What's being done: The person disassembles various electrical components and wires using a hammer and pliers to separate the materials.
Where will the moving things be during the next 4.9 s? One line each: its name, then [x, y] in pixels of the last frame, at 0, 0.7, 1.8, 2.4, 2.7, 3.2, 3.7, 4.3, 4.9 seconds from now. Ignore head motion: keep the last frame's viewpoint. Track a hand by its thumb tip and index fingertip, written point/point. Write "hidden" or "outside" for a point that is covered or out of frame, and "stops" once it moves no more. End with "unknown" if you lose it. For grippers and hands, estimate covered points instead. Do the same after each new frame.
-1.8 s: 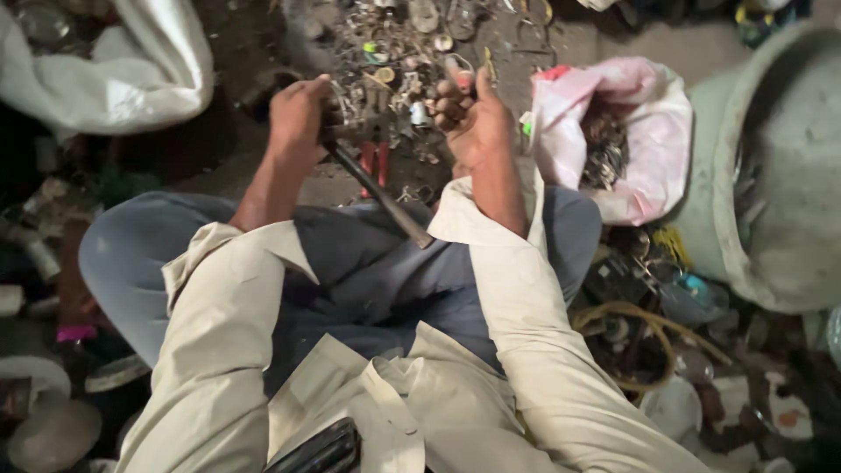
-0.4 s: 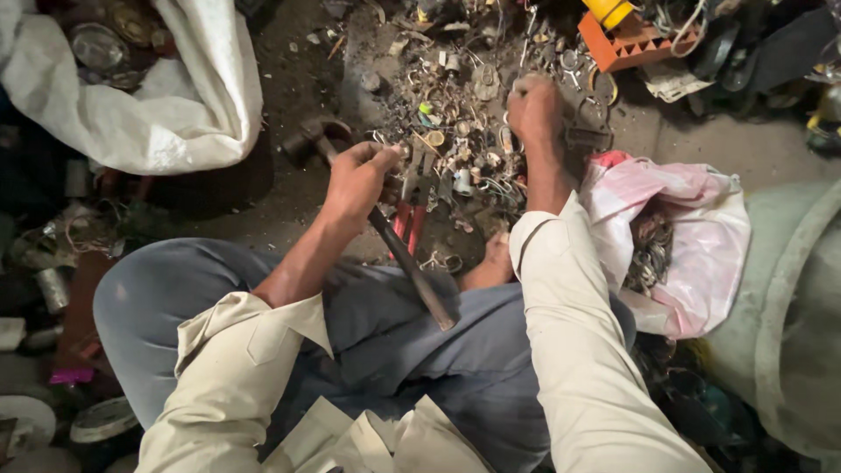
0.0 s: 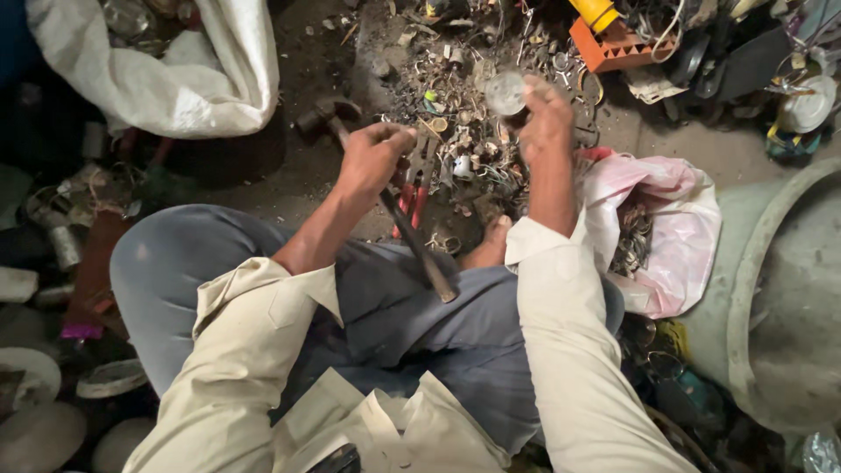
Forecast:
round metal lid: [506, 93] [410, 107] hidden hidden hidden hidden hidden hidden hidden
left hand: [410, 131]/[411, 139] [400, 119]/[396, 116] [410, 133]/[414, 134] [408, 129]/[412, 135] [407, 126]/[410, 130] [403, 118]/[405, 126] [399, 124]/[402, 126] [389, 116]/[393, 119] [395, 114]/[390, 116]
right hand: [524, 86]/[523, 73] [487, 76]/[497, 71] [617, 127]/[617, 115] [460, 122]/[462, 112] [543, 88]/[537, 80] [434, 87]/[437, 80] [465, 103]/[465, 102] [403, 132]/[409, 131] [418, 24]/[414, 45]

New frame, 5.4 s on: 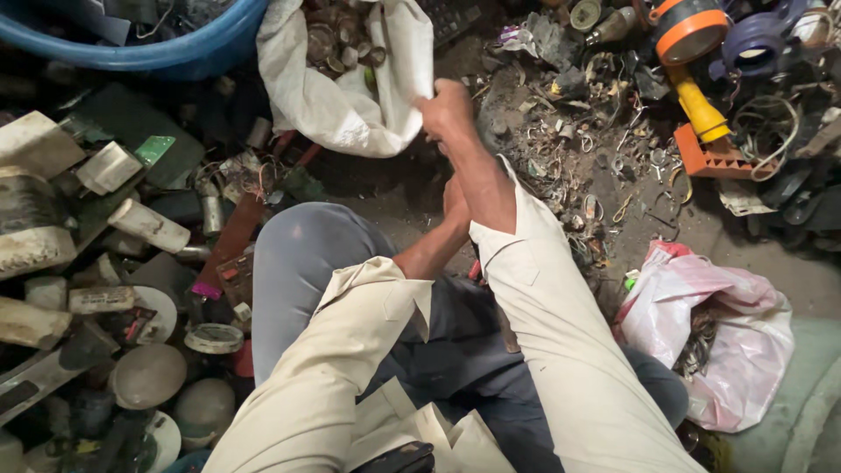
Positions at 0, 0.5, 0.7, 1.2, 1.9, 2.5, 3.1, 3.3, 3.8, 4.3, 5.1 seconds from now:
red-handled pliers: [491, 252] [491, 252] [491, 252] [491, 252] [643, 275] [644, 264] [644, 257] stops
left hand: [496, 175]/[486, 177] [502, 181]/[493, 186] [496, 186]/[494, 190] [493, 259]/[480, 248] [495, 243]/[486, 241] [497, 241]/[492, 242] [507, 245]/[504, 244] [508, 244]/[503, 242] [506, 249]/[499, 245] [498, 242]/[493, 241] [502, 235]/[510, 234]
right hand: [414, 82]/[433, 70] [507, 131]/[519, 132] [567, 218]/[572, 211] [528, 251]/[541, 253] [649, 281]/[637, 262] [648, 277]/[657, 278] [623, 283]/[616, 298] [596, 330]/[607, 333] [601, 300]/[614, 299] [567, 290]/[573, 286] [500, 220]/[534, 193]

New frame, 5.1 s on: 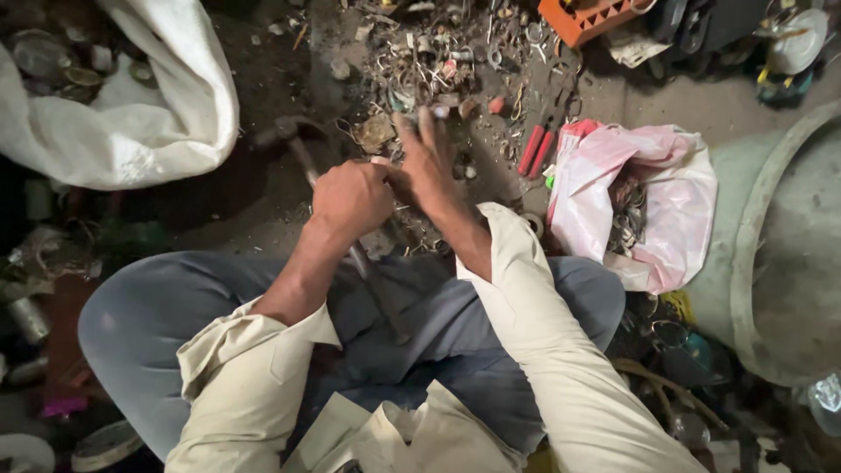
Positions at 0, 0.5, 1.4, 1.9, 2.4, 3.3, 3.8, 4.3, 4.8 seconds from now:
left hand: [377, 186]/[388, 179] [379, 187]/[386, 184] [378, 187]/[381, 181] [382, 187]/[376, 183] [379, 191]/[377, 186] [340, 116]/[369, 134] [183, 90]/[227, 108] [194, 147]/[233, 152] [304, 129]/[340, 146]
right hand: [383, 161]/[405, 115] [455, 110]/[466, 90] [444, 120]/[447, 103] [508, 146]/[508, 136] [506, 153]/[518, 139] [469, 134]/[468, 130] [465, 137]/[456, 142] [423, 147]/[415, 142] [432, 118]/[411, 125]

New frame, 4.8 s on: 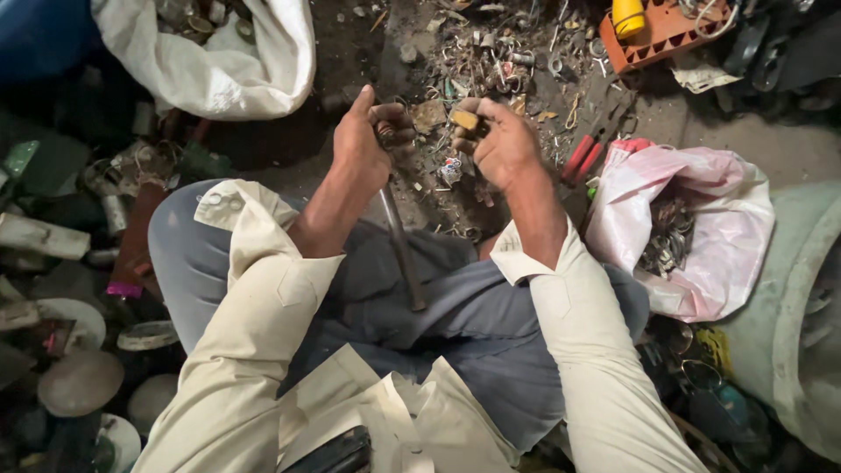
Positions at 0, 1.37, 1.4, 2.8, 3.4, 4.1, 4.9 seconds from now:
left hand: [370, 91]/[399, 112] [390, 86]/[414, 108] [391, 85]/[415, 108] [413, 89]/[426, 101] [422, 78]/[434, 89] [414, 69]/[426, 90] [402, 71]/[416, 82]
right hand: [489, 101]/[467, 106] [531, 53]/[522, 42] [532, 53]/[525, 43] [534, 62]/[537, 57] [469, 101]/[472, 91] [469, 92]/[465, 80] outside

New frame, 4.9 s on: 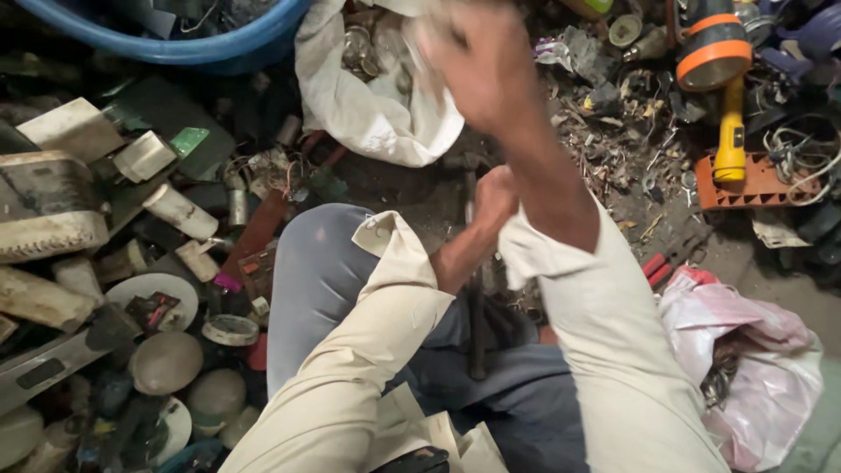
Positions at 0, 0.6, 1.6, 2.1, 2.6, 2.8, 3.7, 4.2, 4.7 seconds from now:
left hand: [514, 169]/[522, 180] [497, 150]/[543, 164] [470, 147]/[485, 153] [492, 155]/[502, 162] [521, 192]/[523, 192] [522, 191]/[525, 194] [530, 195]/[533, 197] [522, 191]/[525, 201] [546, 213]/[538, 220]
right hand: [426, 37]/[437, 31] [561, 190]/[538, 182] [569, 162]/[570, 153] [539, 169]/[539, 156] [606, 183]/[612, 174] [618, 192]/[617, 187] [612, 188]/[612, 178] [591, 192]/[593, 189] [522, 265]/[525, 271]

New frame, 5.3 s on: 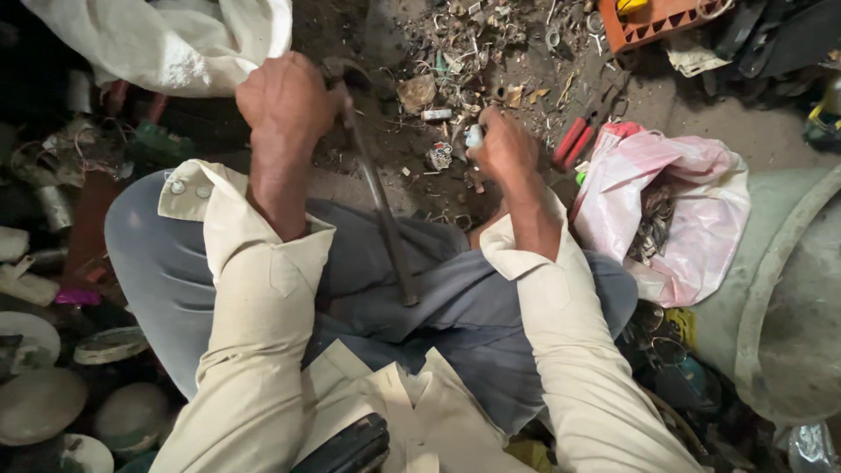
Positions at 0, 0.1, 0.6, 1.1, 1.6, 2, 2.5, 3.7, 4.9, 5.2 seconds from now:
tangle of copper and white wire: hidden hidden hidden hidden hidden hidden [534, 11] [552, 3] [678, 82] [475, 79]
small white cylindrical component: [474, 135] [474, 134] [488, 109] hidden hidden hidden hidden hidden hidden hidden
small silver cylinder: [436, 114] [436, 114] [436, 114] [436, 114] [436, 114] [534, 119] [515, 121] hidden [747, 188] [513, 182]
left hand: [345, 87]/[305, 89] [357, 71]/[314, 72] [443, 107]/[443, 118] [359, 31]/[361, 36] [391, 48]/[400, 68] [398, 55]/[406, 75] [426, 80]/[432, 85] [418, 64]/[424, 84] [503, 154]/[491, 173] [473, 103]/[474, 121]
right hand: [474, 145]/[482, 126] [473, 136]/[481, 124] [508, 113]/[510, 102] [486, 108]/[500, 95] [482, 108]/[480, 106] [523, 93]/[518, 89] [524, 85]/[503, 82] [541, 36]/[561, 30] [753, 110]/[741, 104] [507, 138]/[504, 139]

